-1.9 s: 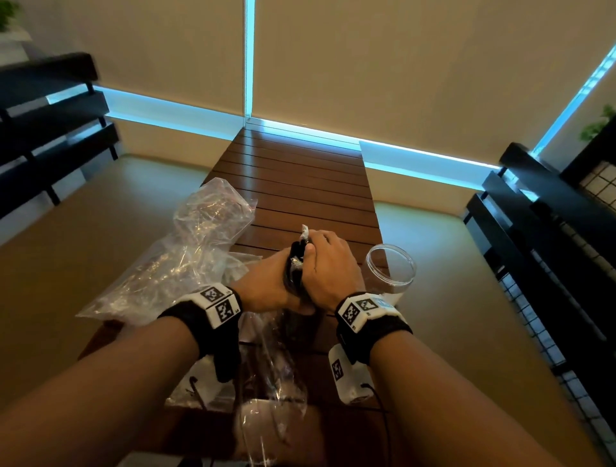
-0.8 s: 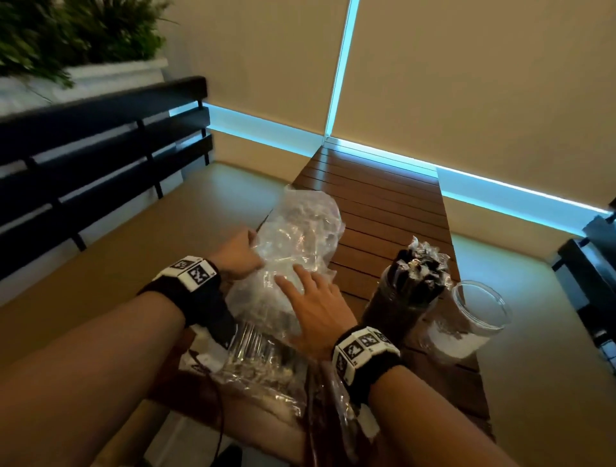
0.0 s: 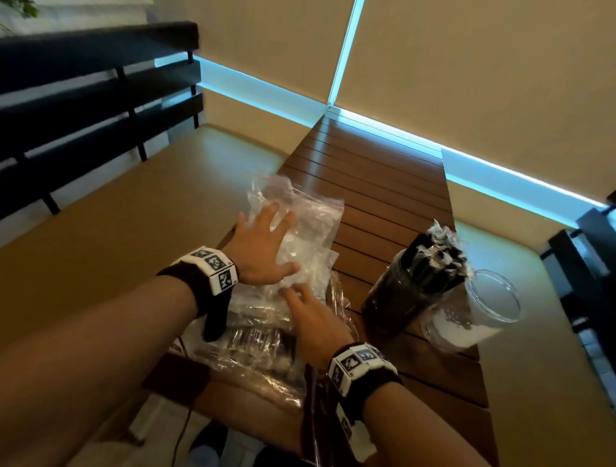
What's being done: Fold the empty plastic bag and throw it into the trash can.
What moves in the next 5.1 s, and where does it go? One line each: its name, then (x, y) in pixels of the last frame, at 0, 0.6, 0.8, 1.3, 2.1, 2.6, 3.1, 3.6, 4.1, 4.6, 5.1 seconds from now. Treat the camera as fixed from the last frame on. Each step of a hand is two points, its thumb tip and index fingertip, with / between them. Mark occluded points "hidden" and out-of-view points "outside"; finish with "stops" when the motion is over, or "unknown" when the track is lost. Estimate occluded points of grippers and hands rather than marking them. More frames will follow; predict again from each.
clear plastic bag of black straws: (260, 342) (260, 342) (260, 342) (260, 342) (260, 342) (260, 342) (260, 342) (260, 342) (260, 310) (227, 256) (249, 210)
empty clear zip bag: (296, 246) (270, 256) (268, 258) (286, 254) (265, 254) (259, 259) (265, 259) (322, 266) (352, 282) (424, 368) (424, 368)
left hand: (301, 267)/(295, 214) (241, 280)/(232, 289) (247, 289)/(229, 278) (260, 313)/(263, 275) (265, 281)/(241, 272) (243, 259)/(233, 275) (254, 284)/(244, 273) (271, 289)/(280, 234) (256, 295)/(215, 271) (214, 242)/(201, 236) (188, 127)/(199, 159)
right hand: (298, 336)/(279, 295) (282, 296)/(284, 303) (287, 305)/(287, 298) (291, 301)/(292, 305) (282, 295)/(284, 294) (280, 272)/(289, 278) (268, 305)/(272, 271) (326, 294)/(330, 269) (305, 297)/(324, 291) (248, 322)/(263, 282) (281, 249)/(280, 249)

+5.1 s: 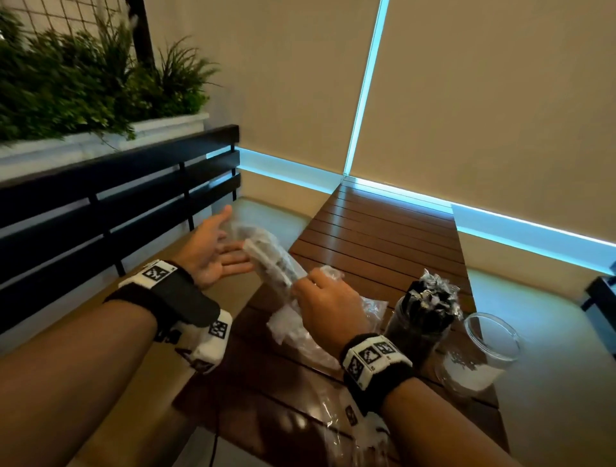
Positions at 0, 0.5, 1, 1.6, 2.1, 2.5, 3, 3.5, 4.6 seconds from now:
clear plastic bag of black straws: (274, 265) (298, 303) (306, 312) (321, 299) (302, 304) (295, 316) (306, 336) (314, 352) (330, 349)
left hand: (237, 214)/(242, 232) (299, 285)/(289, 291) (319, 278)/(319, 283) (323, 275)/(302, 254) (293, 286)/(288, 269) (292, 274)/(309, 275) (321, 283)/(334, 284) (348, 309)/(358, 292) (358, 300)/(373, 286)
right hand: (298, 293)/(297, 293) (312, 299)/(311, 306) (309, 294)/(318, 294) (344, 265)/(347, 266) (313, 278)/(310, 271) (315, 276)/(320, 287) (323, 314)/(318, 313) (334, 332)/(332, 330) (342, 271)/(357, 266)

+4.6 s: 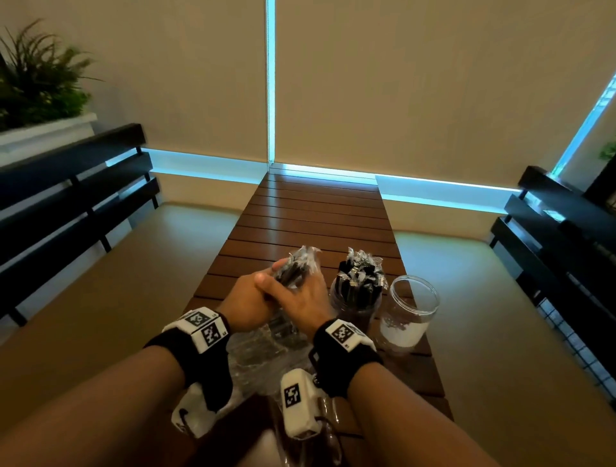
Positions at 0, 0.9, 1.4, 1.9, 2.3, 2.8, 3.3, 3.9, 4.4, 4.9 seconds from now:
clear plastic bag of black straws: (265, 351) (233, 332) stops
transparent cup with white label: (407, 314) (407, 314) (407, 314) (407, 314) (404, 341) (381, 347) (381, 347) (366, 359) (370, 361) (370, 363)
clear jar packed with black straws: (357, 292) (357, 292) (368, 285) (347, 268) stops
bunch of wrapped black straws: (292, 284) (438, 209) (490, 236) (444, 266) (426, 290) (440, 259) (428, 234) (386, 302) (378, 318) (373, 310)
left hand: (284, 294)/(297, 276) (340, 310)/(304, 237) (375, 298)/(355, 251) (381, 293)/(377, 261) (405, 340)/(392, 313) (368, 275)/(370, 260) (346, 213)/(373, 246) (356, 326)/(357, 325) (346, 320)/(346, 330) (350, 316)/(341, 328)
right hand: (255, 272)/(273, 262) (460, 151)/(451, 168) (512, 179)/(512, 192) (448, 222)/(448, 232) (427, 250)/(425, 267) (451, 202)/(445, 223) (435, 186)/(438, 197) (370, 271)/(374, 286) (353, 315)/(391, 284) (389, 272)/(431, 254)

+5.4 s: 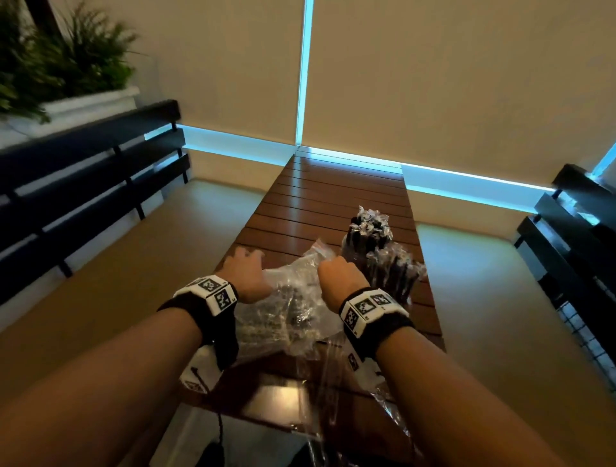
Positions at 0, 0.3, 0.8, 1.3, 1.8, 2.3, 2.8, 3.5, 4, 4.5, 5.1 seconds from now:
clear plastic bag of black straws: (274, 313) (266, 320) (262, 321) (255, 323) (258, 321) (256, 320) (248, 307) (293, 307) stops
bunch of wrapped black straws: hidden hidden hidden hidden hidden hidden (311, 279) (308, 246) (321, 162) (344, 197) (375, 218)
left hand: (272, 287)/(261, 259) (243, 322)/(237, 285) (237, 332)/(241, 289) (240, 339)/(240, 293) (243, 342)/(241, 294) (238, 340)/(239, 294) (328, 315)/(321, 264) (320, 252)/(302, 272) (354, 143)/(344, 172) (375, 205)/(351, 219) (407, 221)/(387, 232)
right hand: (331, 279)/(327, 276) (311, 291)/(310, 298) (291, 305)/(296, 304) (284, 315)/(283, 307) (289, 306)/(292, 300) (292, 301)/(295, 292) (311, 283)/(311, 272) (327, 287)/(322, 277) (315, 268)/(335, 243) (384, 206)/(389, 180) (441, 236)/(459, 207)

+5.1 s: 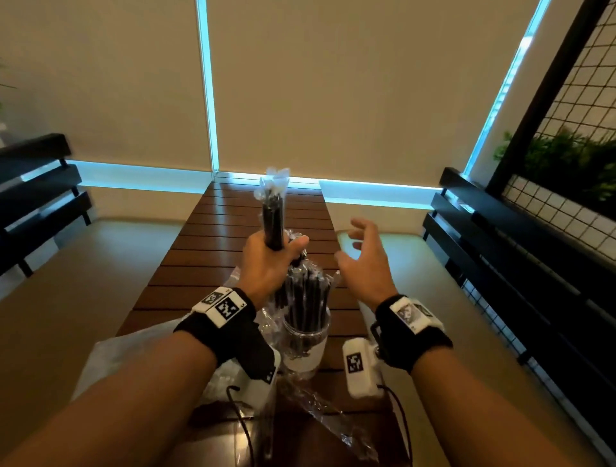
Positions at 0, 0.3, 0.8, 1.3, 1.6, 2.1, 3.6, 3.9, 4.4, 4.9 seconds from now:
clear plastic bag of black straws: (168, 356) (168, 356) (168, 356) (168, 356) (168, 356) (195, 369) (159, 378) (166, 378) (171, 371) (172, 390)
bunch of wrapped black straws: (274, 241) (297, 262) (307, 294) hidden hidden hidden hidden hidden hidden hidden
bunch of wrapped black straws: hidden hidden hidden hidden hidden hidden hidden (201, 344) (268, 287) (231, 230)
left hand: (305, 238)/(287, 253) (326, 259)/(310, 273) (337, 302)/(302, 285) (330, 285)/(323, 250) (333, 296)/(323, 251) (198, 334)/(182, 312) (156, 374)/(164, 327) (159, 376)/(167, 330) (167, 364)/(166, 335) (260, 223)/(264, 233)
right hand: (336, 247)/(348, 220) (284, 320)/(315, 265) (282, 324)/(313, 273) (281, 324)/(313, 277) (281, 324)/(334, 276) (269, 374)/(271, 388) (208, 356)/(209, 346) (219, 351)/(226, 346) (280, 286)/(285, 281) (256, 272)/(266, 259)

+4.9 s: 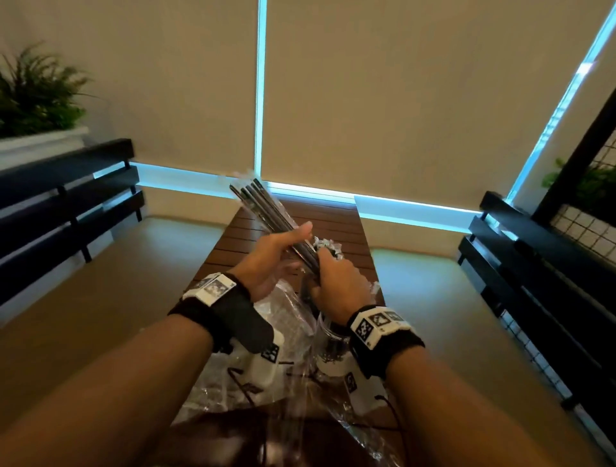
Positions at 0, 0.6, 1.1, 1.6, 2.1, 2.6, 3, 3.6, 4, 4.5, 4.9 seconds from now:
clear plastic bag of black straws: (241, 366) (241, 366) (241, 366) (241, 366) (241, 366) (241, 366) (241, 366) (241, 366) (241, 366) (229, 363) (202, 361)
bunch of wrapped black straws: (287, 234) (288, 182) (304, 227) (324, 254) (339, 254) (341, 299) hidden hidden hidden hidden hidden
left hand: (315, 230)/(316, 240) (327, 165)/(314, 190) (330, 228)/(311, 241) (336, 262)/(331, 267) (370, 250)/(354, 268) (365, 295)/(339, 297) (386, 260)/(373, 219) (357, 309)/(354, 283) (339, 271)/(328, 244) (224, 353)/(206, 327) (210, 374)/(209, 326)
right hand: (304, 275)/(313, 264) (298, 294)/(308, 303) (324, 264)/(320, 243) (345, 191)/(321, 202) (326, 336)/(358, 292) (317, 323)/(334, 303) (320, 331)/(342, 305) (328, 323)/(346, 309) (332, 382)/(371, 356) (281, 354)/(271, 343) (231, 356)/(247, 359)

